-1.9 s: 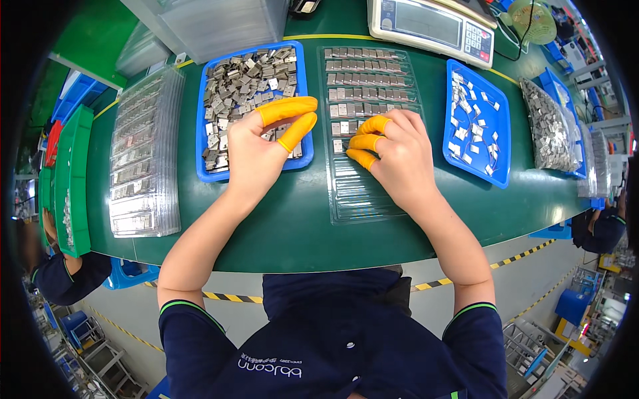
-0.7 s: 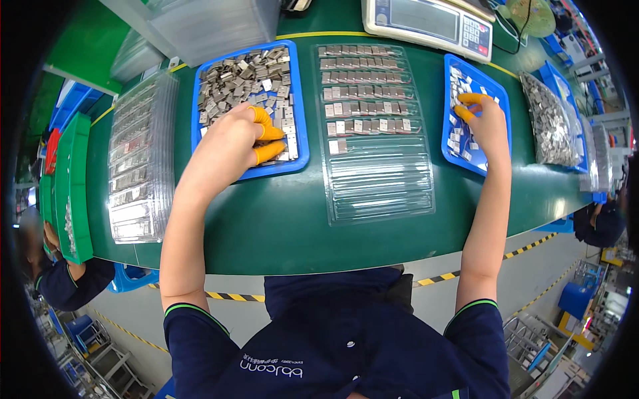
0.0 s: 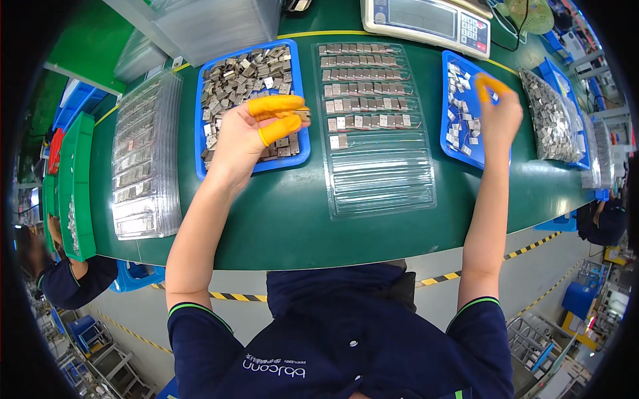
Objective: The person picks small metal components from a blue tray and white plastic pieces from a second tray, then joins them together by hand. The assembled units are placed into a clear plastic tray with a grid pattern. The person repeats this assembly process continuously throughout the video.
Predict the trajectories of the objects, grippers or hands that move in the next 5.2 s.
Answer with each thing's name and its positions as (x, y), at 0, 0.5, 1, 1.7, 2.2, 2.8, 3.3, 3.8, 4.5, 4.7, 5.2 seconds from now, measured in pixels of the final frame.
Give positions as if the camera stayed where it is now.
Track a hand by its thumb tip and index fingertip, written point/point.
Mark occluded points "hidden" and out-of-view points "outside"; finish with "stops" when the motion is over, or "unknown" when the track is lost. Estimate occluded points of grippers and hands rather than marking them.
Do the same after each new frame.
small metal connector shell: (303, 113) (336, 133) (337, 136) (349, 156) (350, 157) (350, 140) stops
white plastic insert with wire: hidden (361, 118) (351, 138) (361, 160) (355, 159) hidden hidden hidden hidden hidden hidden
left hand: (295, 120)/(298, 103) (327, 142)/(329, 126) (329, 147)/(329, 130) (337, 164)/(340, 146) (334, 163)/(336, 145) (305, 130)/(309, 113) (295, 126)/(304, 111) (258, 98)/(258, 83) (341, 180)/(345, 149) (342, 179)/(346, 148) (343, 180)/(338, 157)
right hand: (479, 86)/(483, 79) (370, 128)/(373, 108) (362, 145)/(363, 130) (362, 169)/(354, 152) (355, 166)/(351, 148) (367, 144)/(365, 135) (371, 149)/(357, 141) (452, 101)/(457, 89) (376, 152)/(372, 140) (377, 147)/(371, 137) (389, 127)/(381, 115)

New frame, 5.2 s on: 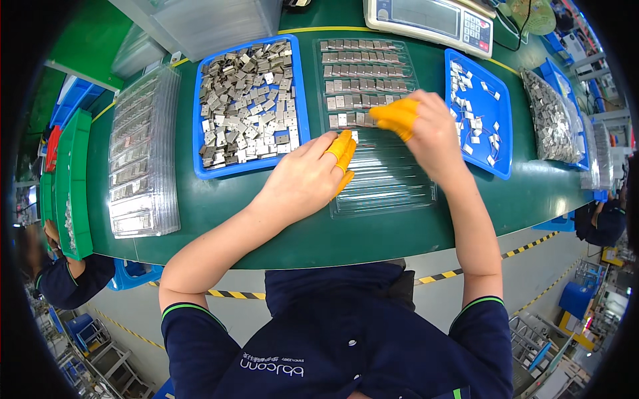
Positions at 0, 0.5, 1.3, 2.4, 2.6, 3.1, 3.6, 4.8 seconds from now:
small metal connector shell: hidden hidden hidden (337, 153) (346, 170) (344, 160) (363, 138) (363, 138)
white plastic insert with wire: hidden hidden (447, 70) (349, 155) (354, 173) hidden hidden hidden
left hand: (345, 178)/(341, 154) (297, 119)/(301, 84) (260, 122)/(256, 110) (326, 157)/(328, 146) (332, 173)/(336, 161) (334, 173)/(336, 152) (296, 126)/(299, 111) (276, 135)/(275, 122)
right hand: (392, 125)/(385, 112) (459, 101)/(465, 93) (448, 79)/(447, 63) (355, 166)/(349, 140) (357, 182)/(351, 161) (356, 173)/(355, 155) (380, 142)/(379, 133) (456, 104)/(461, 94)

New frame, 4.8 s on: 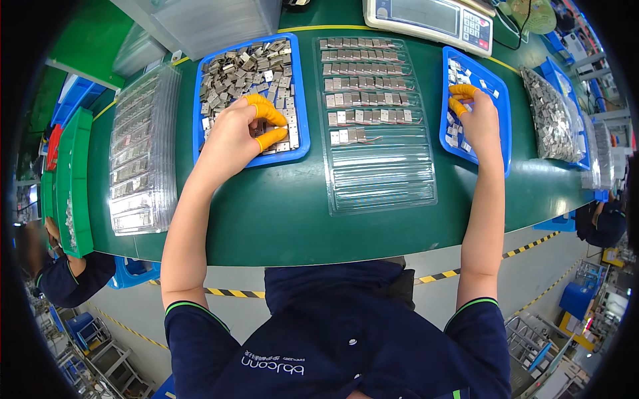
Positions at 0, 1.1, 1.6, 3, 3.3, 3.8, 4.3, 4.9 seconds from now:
small metal connector shell: hidden (338, 134) (340, 137) (369, 135) stops
left hand: (275, 134)/(274, 120) (330, 141)/(330, 125) (334, 147)/(330, 130) (269, 115)/(267, 100) (275, 131)/(271, 115) (281, 125)/(275, 108) (279, 89)/(272, 73) (284, 85)/(293, 86)
right hand: (455, 102)/(460, 92) (364, 130)/(361, 111) (355, 143)/(354, 125) (442, 99)/(443, 87) (456, 108)/(459, 97) (462, 99)/(466, 91) (458, 88)/(462, 78) (417, 98)/(416, 86)

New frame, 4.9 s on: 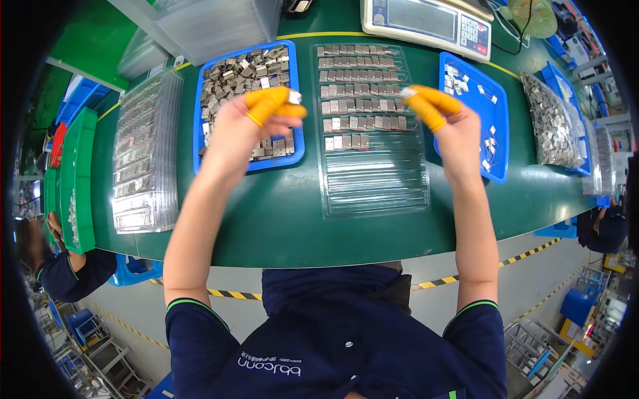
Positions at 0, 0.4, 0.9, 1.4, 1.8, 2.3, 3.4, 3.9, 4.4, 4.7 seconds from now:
small metal connector shell: (295, 97) (331, 127) (335, 134) (344, 139) (350, 166) (358, 137) (372, 141) stops
white plastic insert with wire: (407, 93) (353, 132) (349, 135) (354, 139) (358, 167) hidden hidden hidden hidden hidden
small metal connector shell: hidden hidden hidden hidden hidden hidden hidden hidden (261, 93) (272, 99)
left hand: (280, 92)/(291, 93) (319, 127)/(329, 123) (321, 132)/(330, 125) (328, 145)/(333, 138) (339, 165)/(345, 163) (324, 141)/(335, 129) (243, 133)/(237, 110) (253, 131)/(252, 115) (250, 102)/(250, 90) (250, 103)/(263, 90)
right hand: (412, 105)/(411, 92) (363, 141)/(360, 131) (359, 145)/(357, 134) (357, 154)/(357, 138) (357, 179)/(352, 155) (370, 151)/(368, 135) (454, 104)/(457, 87) (445, 116)/(449, 100) (457, 100)/(460, 93) (460, 88)/(461, 80)

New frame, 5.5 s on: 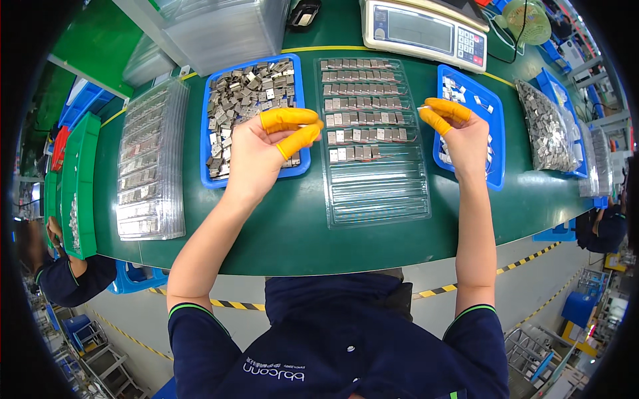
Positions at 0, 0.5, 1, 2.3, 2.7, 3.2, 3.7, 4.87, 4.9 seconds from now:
small metal connector shell: (319, 124) (353, 147) (345, 145) (358, 155) (383, 150) stops
white plastic insert with wire: (423, 108) (366, 139) (360, 142) (364, 153) hidden hidden hidden hidden hidden
left hand: (310, 128)/(310, 112) (349, 152)/(356, 139) (334, 154)/(335, 136) (344, 163)/(349, 143) (369, 200)/(375, 153) (297, 144)/(304, 121) (258, 132)/(256, 119) (252, 113)/(248, 98) (253, 113)/(249, 98)
right hand: (425, 115)/(428, 101) (370, 148)/(367, 131) (367, 153)/(364, 137) (373, 163)/(370, 149) (400, 155)/(399, 144) (432, 127)/(432, 115) (449, 132)/(453, 118) (440, 107)/(438, 96) (437, 108)/(436, 96)

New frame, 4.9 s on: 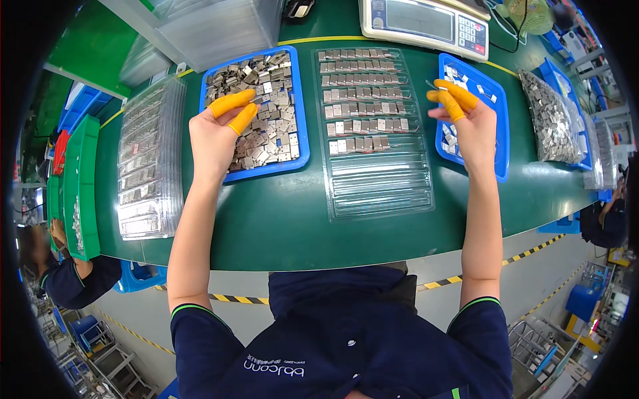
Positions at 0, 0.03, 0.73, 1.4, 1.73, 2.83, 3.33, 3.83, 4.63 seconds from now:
small metal connector shell: (257, 100) (258, 99) (338, 139) (352, 161) (358, 179) (392, 145) stops
white plastic insert with wire: (437, 89) (435, 89) (366, 136) (362, 162) (367, 180) hidden hidden hidden hidden
left hand: (249, 107)/(246, 92) (250, 107)/(247, 91) (335, 148)/(336, 134) (343, 168)/(346, 155) (347, 181)/(352, 170) (393, 208)/(381, 148) (277, 124)/(277, 97) (255, 133)/(246, 118) (304, 139)/(303, 117)
right hand: (443, 96)/(440, 85) (440, 97)/(438, 86) (370, 147)/(370, 127) (369, 173)/(367, 153) (365, 191)/(361, 169) (408, 154)/(405, 142) (470, 134)/(477, 117) (468, 124)/(473, 114) (382, 125)/(382, 106)

